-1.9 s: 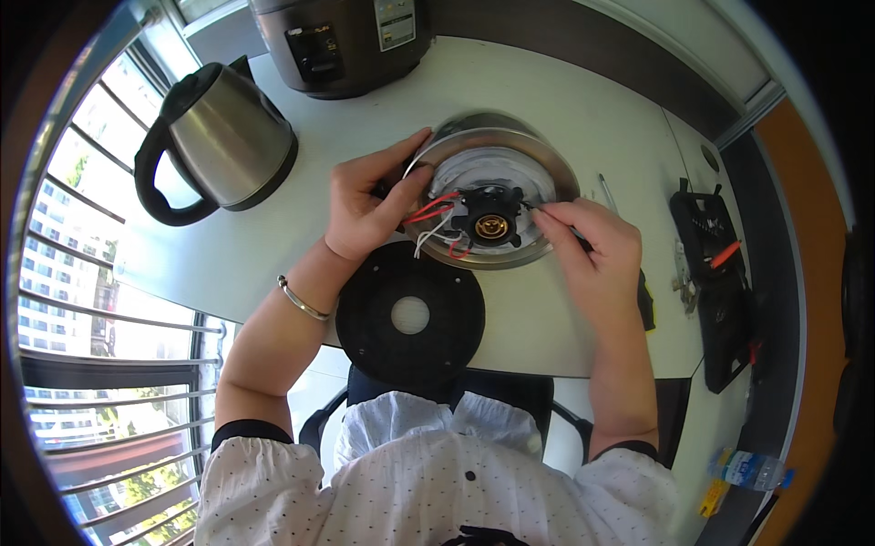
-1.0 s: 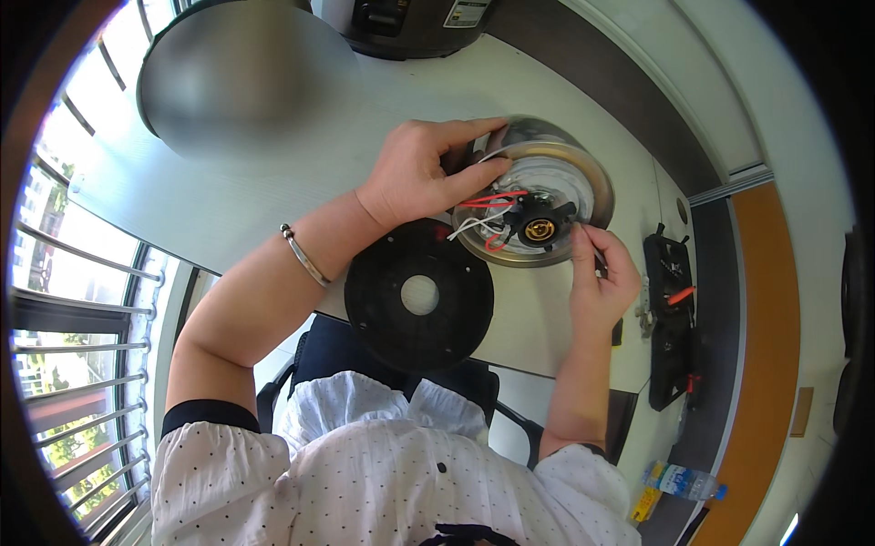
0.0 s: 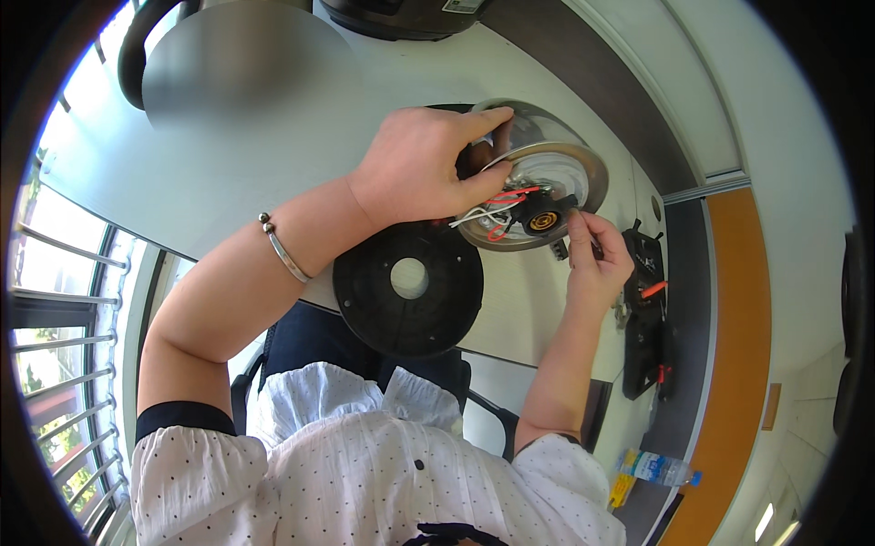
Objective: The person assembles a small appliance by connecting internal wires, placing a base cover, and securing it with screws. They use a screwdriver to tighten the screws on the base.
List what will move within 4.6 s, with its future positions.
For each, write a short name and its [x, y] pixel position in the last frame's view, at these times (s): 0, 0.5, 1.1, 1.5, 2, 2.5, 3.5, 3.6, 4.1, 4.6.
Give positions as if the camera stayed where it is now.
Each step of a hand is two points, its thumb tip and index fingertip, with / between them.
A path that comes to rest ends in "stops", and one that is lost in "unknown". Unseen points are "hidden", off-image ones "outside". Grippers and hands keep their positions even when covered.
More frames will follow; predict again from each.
steel kettle with exposed wiring: [530, 180] [532, 178] [533, 181] [530, 182] [510, 172] [501, 165] [493, 159] [495, 159] [502, 165] [488, 161]
small thin metal tool: [574, 212] [574, 210] [569, 208] [564, 208] [558, 205] [555, 204] [570, 200] [589, 206] [594, 237] [643, 286]
left hand: [497, 170]/[511, 112] [494, 171]/[513, 114] [491, 170]/[503, 114] [484, 165]/[490, 115] [458, 130]/[469, 94] [451, 124]/[464, 89] [444, 119]/[458, 89] [444, 118]/[457, 90] [455, 132]/[469, 93] [438, 123]/[459, 90]
right hand: [570, 217]/[574, 215] [568, 217]/[571, 214] [564, 216]/[566, 212] [561, 217]/[563, 213] [559, 216]/[564, 214] [558, 215]/[560, 217] [571, 214]/[573, 218] [588, 214]/[588, 215] [592, 249]/[591, 241] [641, 297]/[645, 290]

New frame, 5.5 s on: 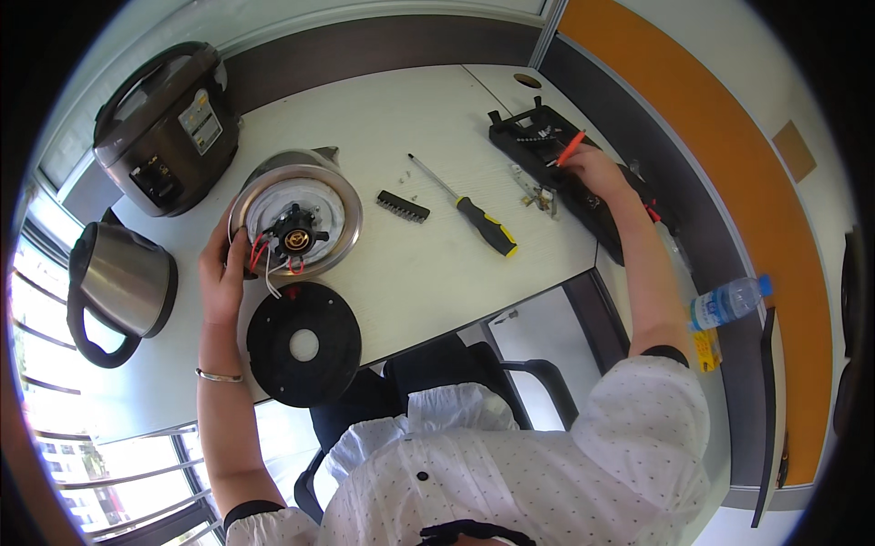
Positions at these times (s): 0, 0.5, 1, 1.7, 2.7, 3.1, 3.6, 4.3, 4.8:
steel kettle with exposed wiring: [295, 217] [300, 215] [303, 211] [305, 208] [306, 203] stops
black screwdriver bit holder strip: [402, 206] [402, 206] [402, 206] [410, 205] [410, 203] [408, 182] [353, 190] [330, 178] [335, 181]
left hand: [240, 235]/[237, 205] [244, 233]/[241, 201] [249, 227]/[241, 197] [253, 225]/[244, 197] [253, 218]/[247, 197] [251, 218]/[245, 201] [244, 219]/[247, 207] [239, 213]/[254, 223] [244, 218]/[257, 229]
right hand: [571, 169]/[563, 163] [577, 168]/[570, 162] [541, 164]/[537, 147] [424, 220]/[424, 197] [421, 216]/[429, 205] [417, 202]/[422, 198] [368, 215]/[373, 208] [353, 212]/[342, 174] [353, 216]/[344, 180]

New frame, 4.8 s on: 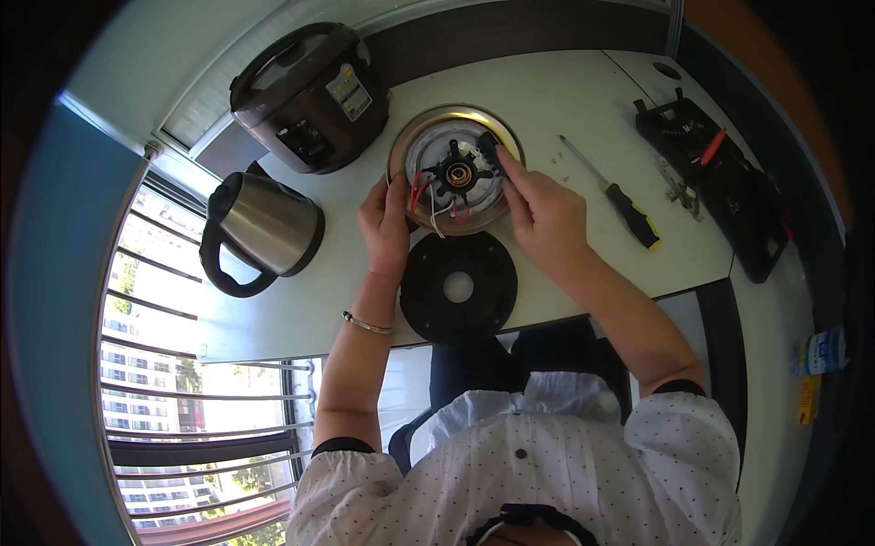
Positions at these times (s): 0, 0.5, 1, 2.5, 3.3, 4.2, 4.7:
steel kettle with exposed wiring: [455, 168] [458, 168] [458, 172] [463, 175] [464, 176] stops
left hand: [399, 177]/[411, 189] [399, 181]/[410, 183] [400, 185]/[408, 181] [407, 186]/[407, 171] [408, 187]/[404, 169] [412, 187]/[400, 168] [417, 190]/[405, 169]
right hand: [507, 186]/[499, 151] [504, 189]/[499, 155] [518, 179]/[501, 151] [529, 178]/[503, 151] [515, 177]/[500, 146] [512, 190]/[492, 146] [539, 180]/[490, 158]

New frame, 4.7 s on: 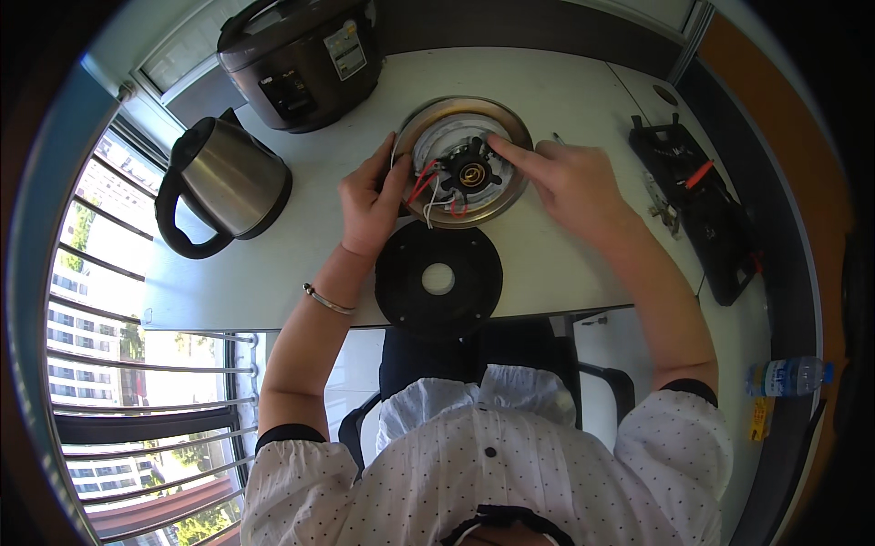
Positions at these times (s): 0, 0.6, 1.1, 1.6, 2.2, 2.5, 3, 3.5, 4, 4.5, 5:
steel kettle with exposed wiring: [462, 160] [460, 160] [461, 159] [460, 158] [448, 164] [446, 165] [446, 164] [457, 161] [458, 152] [452, 143] [446, 142]
round black base cover: [437, 278] [437, 278] [437, 278] [437, 278] [437, 278] [437, 278] [437, 278] [437, 278] [437, 278] [441, 266] [459, 258]
black screwdriver bit holder strip: [498, 149] [504, 145] [505, 146] [503, 152] [545, 159] [671, 155] [668, 156] [668, 156] hidden hidden hidden
left hand: [405, 161]/[395, 138] [399, 164]/[391, 140] [401, 162]/[391, 140] [400, 160]/[391, 138] [388, 164]/[386, 143] [384, 166]/[382, 146] [383, 165]/[381, 144] [397, 162]/[391, 136] [401, 158]/[393, 134] [396, 147]/[387, 125] [392, 146]/[386, 125]
right hand: [536, 173]/[493, 142] [527, 160]/[522, 143] [516, 163]/[524, 158] [505, 172]/[517, 172] [550, 173]/[559, 162] [672, 154]/[679, 153] [705, 178]/[698, 180] [705, 167]/[710, 168] [506, 307]/[502, 267] [494, 320]/[503, 296] [512, 305]/[518, 271]

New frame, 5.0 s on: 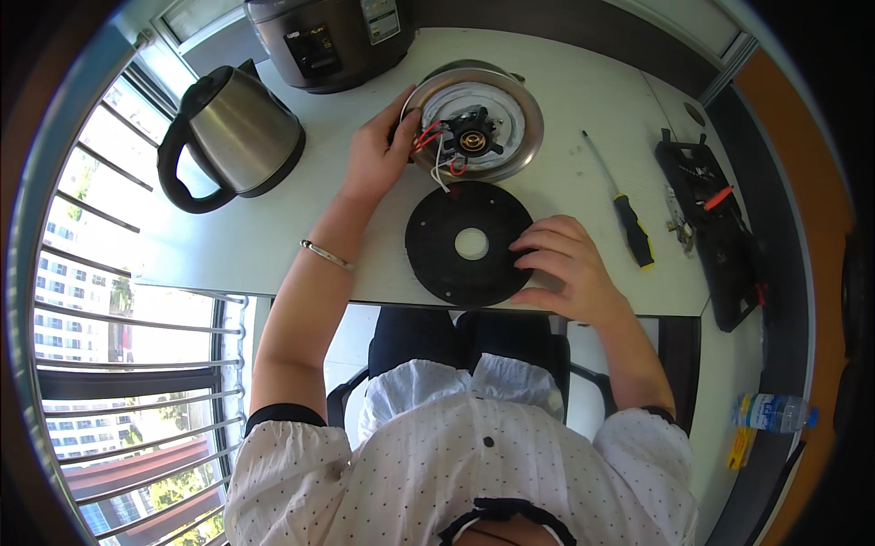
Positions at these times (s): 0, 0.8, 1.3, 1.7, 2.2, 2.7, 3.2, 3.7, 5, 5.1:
round black base cover: [470, 243] [479, 236] [512, 169] [522, 165] [536, 162] [539, 162] [538, 161] [534, 166] [505, 165] [503, 162]
left hand: [414, 117]/[411, 95] [421, 119]/[412, 93] [430, 125]/[422, 95] [433, 127]/[426, 95] [439, 133]/[428, 96] [443, 131]/[430, 96] [442, 133]/[431, 95] [439, 135]/[428, 94] [431, 134]/[421, 97] [430, 129]/[423, 98]
right hand: [519, 299]/[530, 264] [518, 290]/[534, 261] [578, 150]/[566, 150] [555, 152]/[571, 137] [572, 159]/[582, 126] [576, 155]/[583, 120] [566, 152]/[578, 110] [551, 173]/[575, 121] [523, 170]/[551, 107] [520, 168]/[549, 106]

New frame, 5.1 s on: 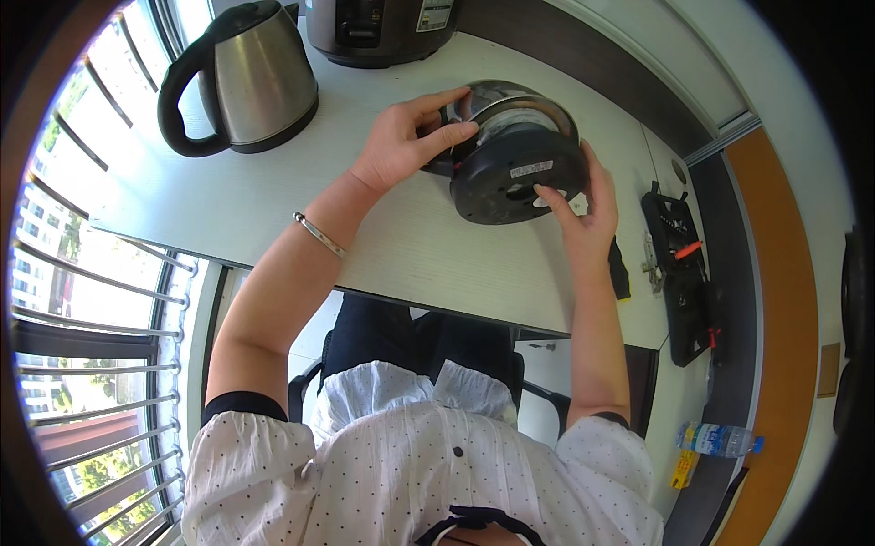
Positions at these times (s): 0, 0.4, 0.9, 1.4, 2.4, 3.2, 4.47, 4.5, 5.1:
round black base cover: [520, 180] [519, 166] [512, 155] [511, 151] [546, 157] [543, 159] [517, 134] [516, 132] [526, 114]
left hand: [469, 132]/[463, 99] [465, 152]/[463, 96] [454, 149]/[452, 91] [455, 138]/[447, 88] [500, 199]/[485, 93] [495, 187]/[484, 91] [462, 149]/[454, 87] [458, 143]/[450, 85] [455, 112]/[446, 88]
right hand: [537, 190]/[580, 142] [540, 178]/[584, 133] [535, 156]/[585, 123] [550, 139]/[562, 122] [588, 143]/[587, 133] [562, 151]/[593, 133] [555, 152]/[581, 114] [553, 152]/[579, 113] [568, 154]/[591, 113]

